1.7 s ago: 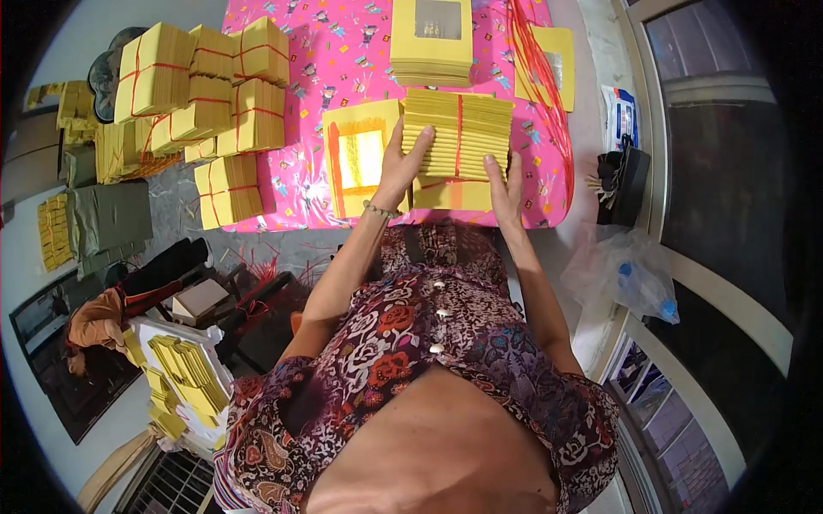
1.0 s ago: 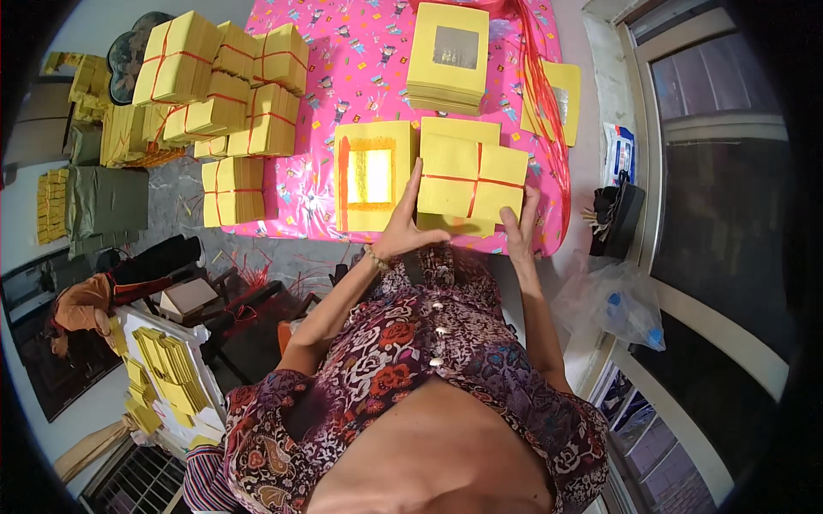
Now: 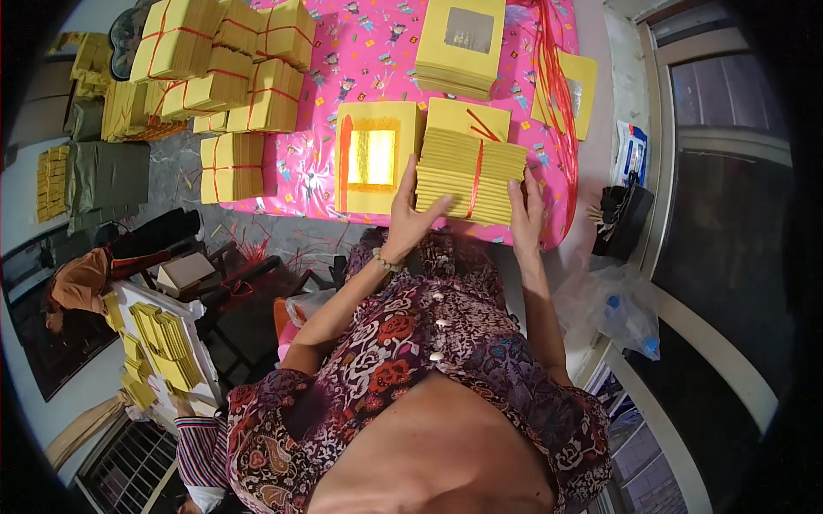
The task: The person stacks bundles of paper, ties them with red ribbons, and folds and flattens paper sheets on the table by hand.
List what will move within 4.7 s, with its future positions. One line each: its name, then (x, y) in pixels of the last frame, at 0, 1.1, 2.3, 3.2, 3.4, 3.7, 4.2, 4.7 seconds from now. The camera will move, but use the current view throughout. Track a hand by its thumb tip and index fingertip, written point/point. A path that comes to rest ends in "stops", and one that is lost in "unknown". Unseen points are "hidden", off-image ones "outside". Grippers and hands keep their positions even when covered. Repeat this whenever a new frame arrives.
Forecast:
yellow paper bundle tied with red ribbon: (471, 177) (472, 178) (421, 139) (161, 184) (180, 140) (201, 131) (186, 151) (186, 151)
left hand: (450, 199)/(414, 155) (438, 181)/(415, 149) (427, 185)/(389, 141) (201, 199)/(215, 180) (200, 166)/(222, 164) (204, 167)/(226, 165) (386, 212)/(377, 190) (380, 214)/(380, 190)

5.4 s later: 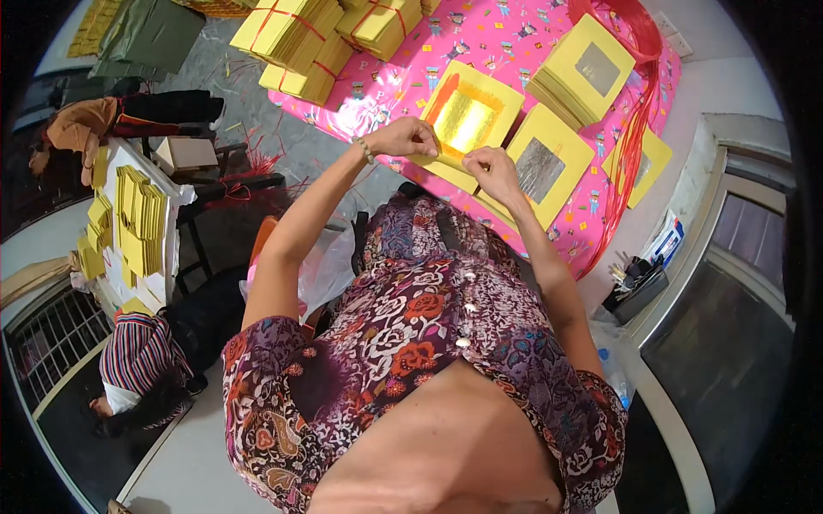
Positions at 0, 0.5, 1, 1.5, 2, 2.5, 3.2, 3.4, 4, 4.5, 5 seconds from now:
yellow paper sheets with gold foil: (468, 120) (465, 122) (463, 121) (473, 118) (478, 103) (477, 103) (481, 102) (487, 103) (489, 102) (486, 102) (481, 102)
left hand: (432, 156)/(433, 154) (435, 152)/(430, 152) (438, 154)/(430, 152) (434, 151)/(433, 143) (475, 152)/(493, 121) unknown
right hand: (465, 162)/(467, 161) (467, 161)/(467, 160) (468, 161)/(468, 161) (463, 166)/(474, 156) (501, 105)/(513, 95) (487, 90)/(497, 73) (476, 94)/(488, 78) (475, 96)/(485, 80) (473, 164)/(488, 130) (449, 173)/(486, 134) (454, 168)/(479, 129)

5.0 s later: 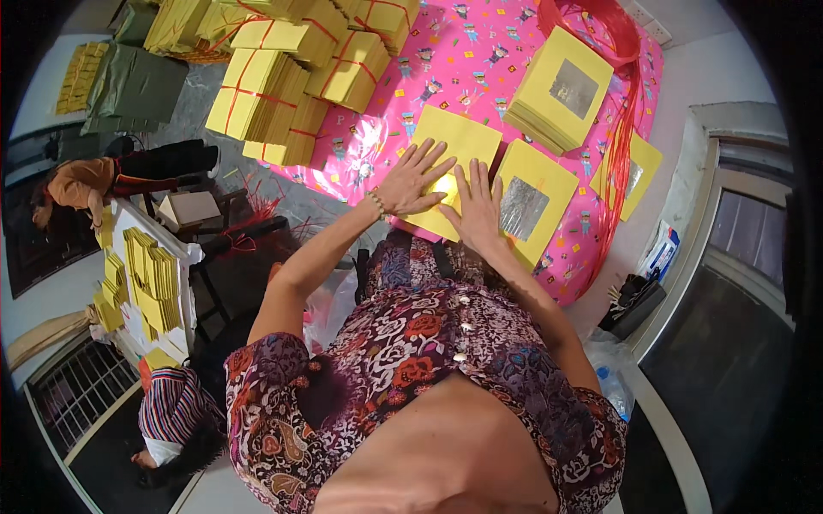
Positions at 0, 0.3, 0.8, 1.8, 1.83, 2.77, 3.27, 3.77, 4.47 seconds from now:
yellow paper sheets with gold foil: (455, 143) (456, 140) (439, 141) (371, 158) (372, 158) (361, 162) stops
yellow paper sheets with gold foil: (436, 209) (436, 209) (436, 209) (436, 209) (436, 209) (436, 173) (443, 167) (452, 157) (456, 143)
left hand: (445, 194)/(453, 157) (427, 163)/(428, 146) (433, 149)/(431, 145) (362, 171)/(354, 174) (361, 172)/(350, 176) (399, 195)/(402, 184) (419, 201)/(428, 191) (441, 180)/(447, 151) (464, 193)/(468, 156)
right hand: (444, 205)/(462, 165) (465, 177)/(469, 158) (463, 180)/(463, 161) (451, 227)/(453, 216) (450, 226)/(452, 217) (459, 205)/(460, 205) (453, 211)/(458, 200) (471, 161)/(476, 155) (466, 135)/(478, 111)

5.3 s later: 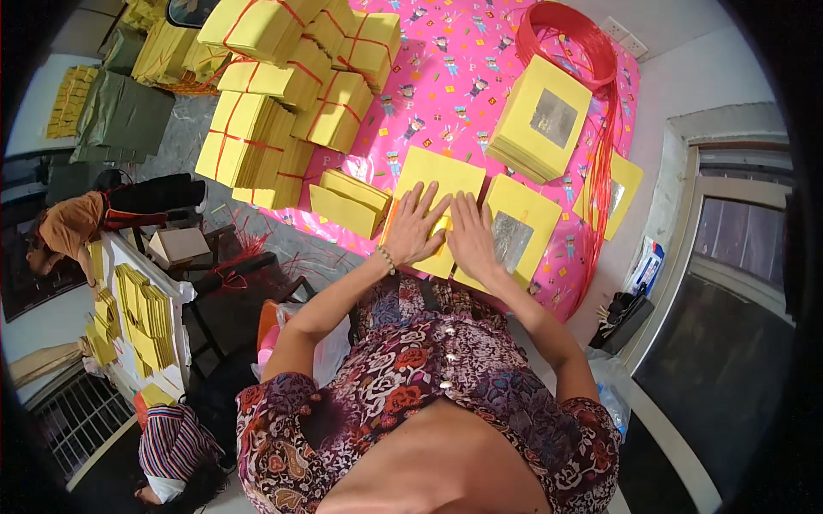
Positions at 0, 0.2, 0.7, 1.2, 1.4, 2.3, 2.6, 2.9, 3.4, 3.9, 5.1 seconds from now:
yellow paper sheets with gold foil: (348, 204) (348, 204) (348, 204) (348, 204) (348, 204) (354, 185) (366, 187) hidden hidden hidden hidden
yellow paper sheets with gold foil: (438, 182) (440, 182) (442, 183) (444, 175) (443, 174) (342, 220) (352, 204) (362, 201) (368, 197) (369, 196) (355, 193)
yellow paper sheets with gold foil: (433, 254) (433, 254) (433, 254) (433, 254) (433, 254) (433, 254) (433, 254) (433, 254) (433, 254) (433, 254) (415, 216)
left hand: (444, 230)/(449, 195) (442, 231)/(448, 195) (433, 235)/(435, 194) (431, 213)/(423, 185) (438, 203)/(428, 199) (337, 236)/(334, 228) (345, 215)/(341, 203) (356, 212)/(348, 201) (362, 204)/(349, 198) (361, 202)/(350, 199) (402, 247)/(399, 219)
right hand: (450, 229)/(457, 196) (438, 248)/(454, 203) (431, 247)/(448, 204) (451, 215)/(452, 195) (458, 205)/(457, 191) (394, 212)/(395, 207) (398, 211)/(402, 206) (406, 199)/(404, 192) (462, 225)/(457, 215) (452, 255)/(449, 236) (447, 244)/(449, 245)

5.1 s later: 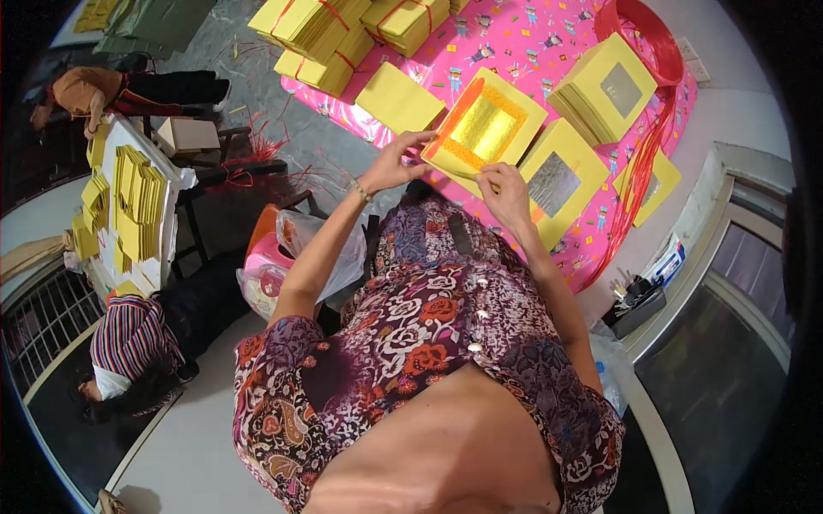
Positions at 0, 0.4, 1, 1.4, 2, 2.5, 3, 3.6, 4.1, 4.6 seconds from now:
yellow paper sheets with gold foil: (484, 127) (486, 124) (486, 124) (488, 123) (484, 123) (484, 121) (487, 119) (499, 107) stops
left hand: (431, 168)/(435, 137) (433, 164)/(437, 141) (433, 164)/(436, 141) (441, 155)/(438, 143) (445, 152)/(440, 143) (447, 150)/(442, 141) (444, 151)/(440, 139) (489, 158)/(505, 123) (487, 162)/(500, 125) (487, 165)/(497, 125)
right hand: (481, 177)/(482, 179) (482, 175)/(483, 176) (483, 175)/(482, 175) (485, 172)/(485, 172) (470, 188)/(483, 164) (474, 185)/(486, 169) (477, 174)/(484, 164) (519, 103)/(525, 97) (517, 105)/(522, 96) (512, 106)/(516, 92)

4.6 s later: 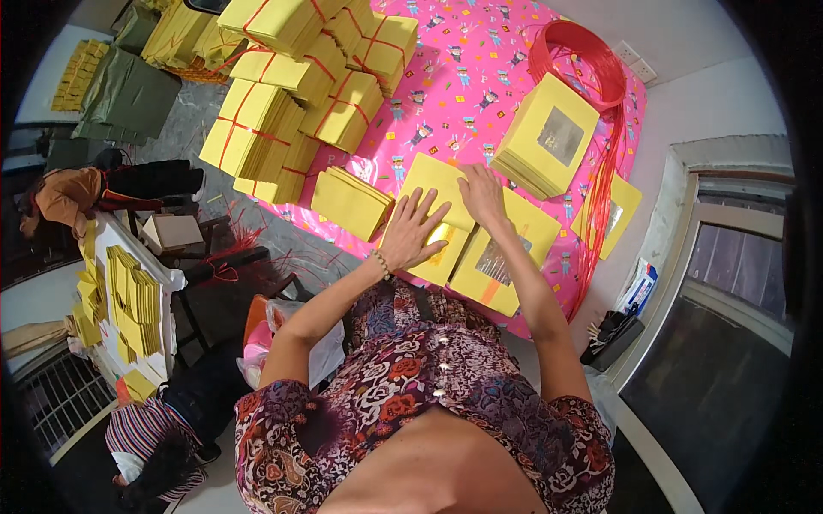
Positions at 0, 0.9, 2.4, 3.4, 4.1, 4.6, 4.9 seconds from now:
yellow paper sheets with gold foil: (438, 190) (445, 190) (355, 197) stops
yellow paper sheets with gold foil: (436, 256) (436, 256) (436, 256) (436, 256) (421, 220) stops
left hand: (445, 242)/(448, 204) (432, 245)/(436, 202) (343, 213)/(333, 199) (351, 205)/(337, 202) (369, 226)/(359, 206) (393, 250)/(402, 233) (390, 246)/(398, 231)
right hand: (461, 181)/(462, 166) (432, 257)/(451, 213) (467, 237)/(465, 224) (443, 264)/(446, 246) (437, 264)/(442, 258) stops

